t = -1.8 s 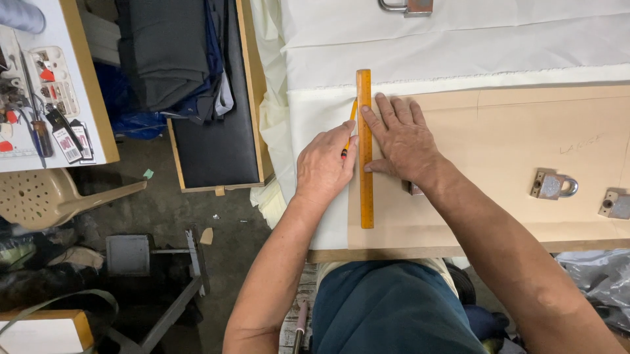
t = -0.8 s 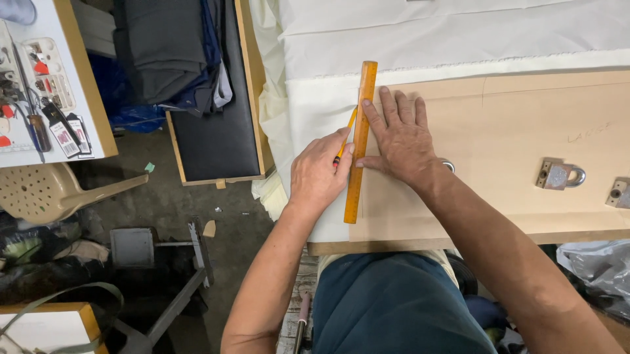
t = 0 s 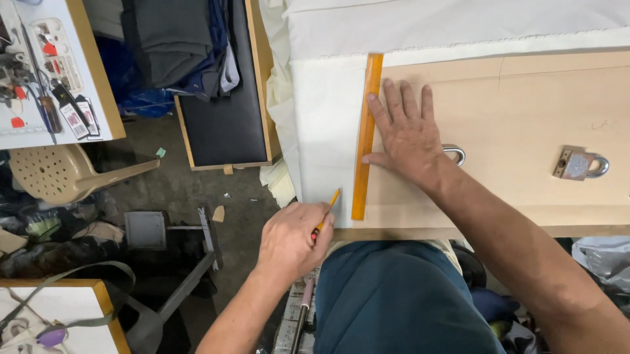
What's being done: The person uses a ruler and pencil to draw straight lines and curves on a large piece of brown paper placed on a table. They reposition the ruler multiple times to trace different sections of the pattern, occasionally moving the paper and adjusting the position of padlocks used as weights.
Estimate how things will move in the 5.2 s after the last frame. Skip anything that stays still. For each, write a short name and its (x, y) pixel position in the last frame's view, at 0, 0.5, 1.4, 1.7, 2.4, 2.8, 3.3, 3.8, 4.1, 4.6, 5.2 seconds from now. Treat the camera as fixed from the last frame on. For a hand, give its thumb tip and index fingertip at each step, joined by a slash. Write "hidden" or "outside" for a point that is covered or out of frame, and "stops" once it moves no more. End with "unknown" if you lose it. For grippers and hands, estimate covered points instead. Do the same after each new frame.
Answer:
short orange ruler: (366, 137) (360, 164) (360, 184) (357, 185) (357, 184) (353, 191) (394, 174) outside outside outside outside
yellow pencil: (326, 214) (342, 183) (335, 228) (338, 226) (351, 278) (402, 260) (465, 238) (525, 216) (584, 190) (590, 183) (625, 168)
large brown paper pattern: (497, 143) (497, 143) (497, 143) (497, 143) (497, 143) (497, 143) (497, 143) (497, 143) (497, 143) outside outside
left hand: (330, 218)/(332, 212) (346, 195)/(344, 180) (340, 243)/(338, 229) (342, 242)/(340, 227) (355, 292)/(345, 294) (353, 252)/(350, 264) (368, 223)/(362, 223) (541, 216)/(537, 203) outside outside outside
right hand: (361, 162)/(372, 99) (358, 188)/(363, 129) (361, 208)/(359, 152) (359, 209)/(357, 153) (356, 209)/(357, 150) (355, 210)/(361, 156) (472, 206)/(486, 181) outside outside outside outside

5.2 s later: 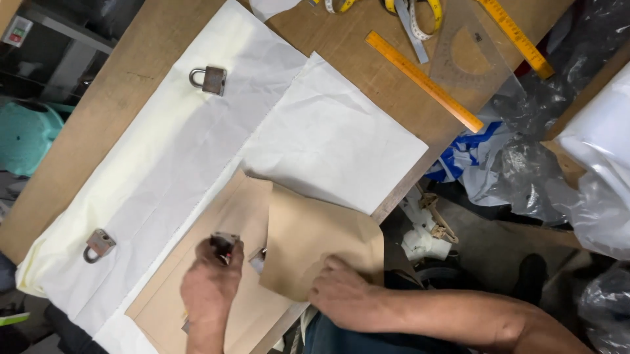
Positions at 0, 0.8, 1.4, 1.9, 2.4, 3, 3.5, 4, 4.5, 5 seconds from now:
short orange ruler: (424, 82) (424, 82) (424, 82) (424, 82) (424, 82) (424, 82) (361, 120) (301, 156) (242, 191) (214, 216)
yellow pencil: (259, 267) (239, 252) (227, 300) outside outside (211, 349) (264, 291) outside (210, 308) outside
large brown paper pattern: (256, 261) (252, 271) (222, 275) (246, 258) (223, 279) (181, 279) stops
copper and silver padlock with shiny shackle: (259, 261) (268, 255) (273, 252) (210, 309) (221, 295) (221, 295) (221, 295) (222, 286) (252, 260) (254, 249)
square padlock body without shackle: (224, 245) (331, 184) (331, 184) (331, 184) (331, 184) (331, 184) hidden hidden hidden hidden
left hand: (242, 243)/(219, 247) (286, 204)/(280, 194) (257, 273)/(253, 251) (209, 331)/(185, 314) (177, 340)/(169, 330) (248, 300)/(238, 287) (305, 254)/(296, 247) (219, 310)/(202, 287) (245, 279)/(234, 259) (206, 327)/(183, 314)
right hand: (329, 300)/(323, 302) (324, 325)/(326, 324) (329, 266)/(327, 258) (357, 194)/(361, 187) (336, 213)/(350, 202) (354, 166)/(360, 162) (444, 98)/(460, 100) unknown

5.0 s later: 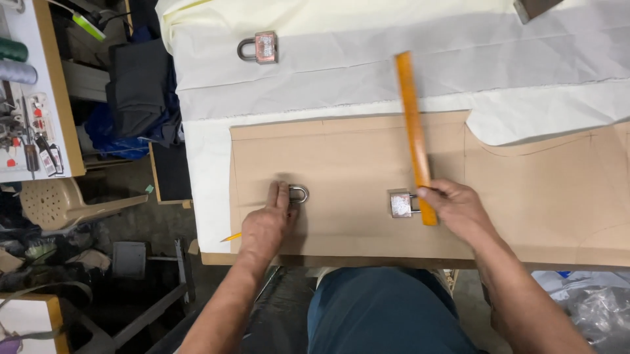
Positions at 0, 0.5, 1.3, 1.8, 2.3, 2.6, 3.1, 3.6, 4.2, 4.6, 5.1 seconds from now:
short orange ruler: (415, 139) (337, 150) (338, 150) (323, 154) (324, 153) stops
yellow pencil: (233, 237) (231, 215) (303, 147) (209, 156) (241, 133) (270, 127) (284, 119) (281, 119) (257, 130) (230, 187) (273, 134)
large brown paper pattern: (433, 189) (433, 189) (433, 189) (433, 189) (374, 183) (384, 180) (396, 183) (389, 184) (390, 183) (401, 188) (420, 184)
copper padlock with shiny shackle: (292, 194) (293, 191) (413, 150) stops
left hand: (293, 214)/(283, 185) (283, 206)/(284, 182) (296, 135)/(301, 130) (183, 154)/(200, 158) (232, 116)/(250, 128) (251, 109)/(271, 121) (263, 108)/(281, 117) (266, 107)/(288, 115) (236, 122)/(260, 125) (247, 183)/(245, 177) (256, 135)/(269, 135)
right hand: (418, 191)/(417, 192) (339, 185)/(345, 153) (338, 187)/(345, 148) (335, 190)/(332, 145) stops

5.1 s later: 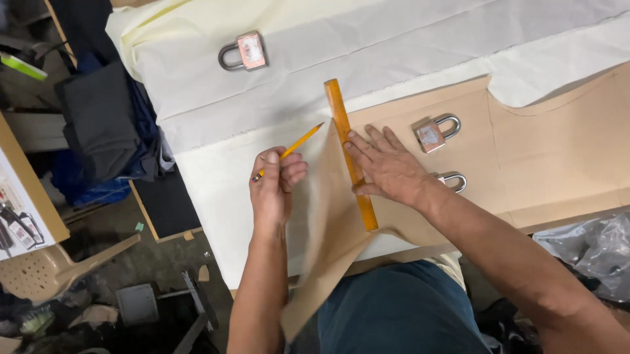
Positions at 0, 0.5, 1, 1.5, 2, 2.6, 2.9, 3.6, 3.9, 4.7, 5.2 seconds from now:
short orange ruler: (350, 155) (352, 153) (353, 153) (356, 156) (353, 136) outside outside outside stops
yellow pencil: (289, 150) (270, 136) (294, 115) (222, 136) (330, 212) (589, 136) hidden hidden hidden hidden hidden
large brown paper pattern: (458, 167) (438, 175) (443, 172) (434, 167) (434, 167) (434, 167) (434, 167) (434, 167) (434, 167) (434, 158) (438, 121)
copper padlock with shiny shackle: (436, 132) (436, 132) (436, 132) (436, 132) (436, 132) (436, 132) (436, 132) (436, 132) (441, 121) (295, 311) (324, 234)
copper and silver padlock with shiny shackle: (450, 182) (450, 182) (450, 182) (450, 182) (450, 182) (450, 182) (450, 182) (447, 165) (442, 126) (299, 310) (325, 232)
left hand: (273, 156)/(285, 152) (292, 137)/(297, 138) (305, 107)/(308, 113) (230, 148)/(230, 131) (340, 227)/(341, 210) (626, 177)/outside (602, 174)/(622, 144) (441, 184)/(441, 153) (436, 142)/(432, 113) (317, 318)/(287, 300) (331, 248)/(312, 229)
right hand: (357, 193)/(348, 147) (359, 190)/(350, 143) (358, 188)/(348, 141) (352, 184)/(352, 144) (365, 168)/(371, 139) outside outside (553, 208)/(553, 190) (465, 245)/(460, 223) (425, 241)/(419, 229) (515, 182)/(502, 168)

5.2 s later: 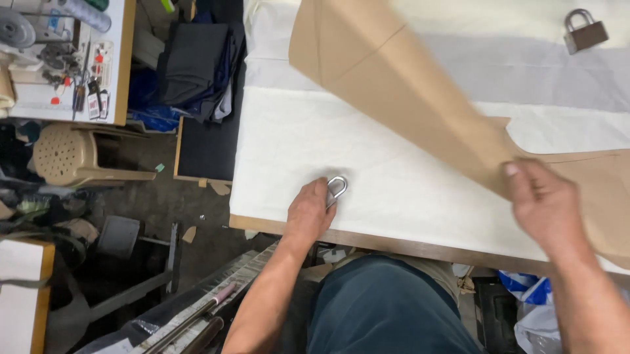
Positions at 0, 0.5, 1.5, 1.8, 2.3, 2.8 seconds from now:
large brown paper pattern: (463, 133) (455, 137) (442, 145) (533, 126) outside outside
copper padlock with shiny shackle: (333, 191) (335, 176) hidden hidden hidden hidden
copper and silver padlock with shiny shackle: (335, 189) (425, 188) hidden hidden hidden hidden
left hand: (334, 204)/(326, 181) (415, 199)/(420, 175) (399, 172)/(393, 156) (468, 87)/(443, 80) outside outside

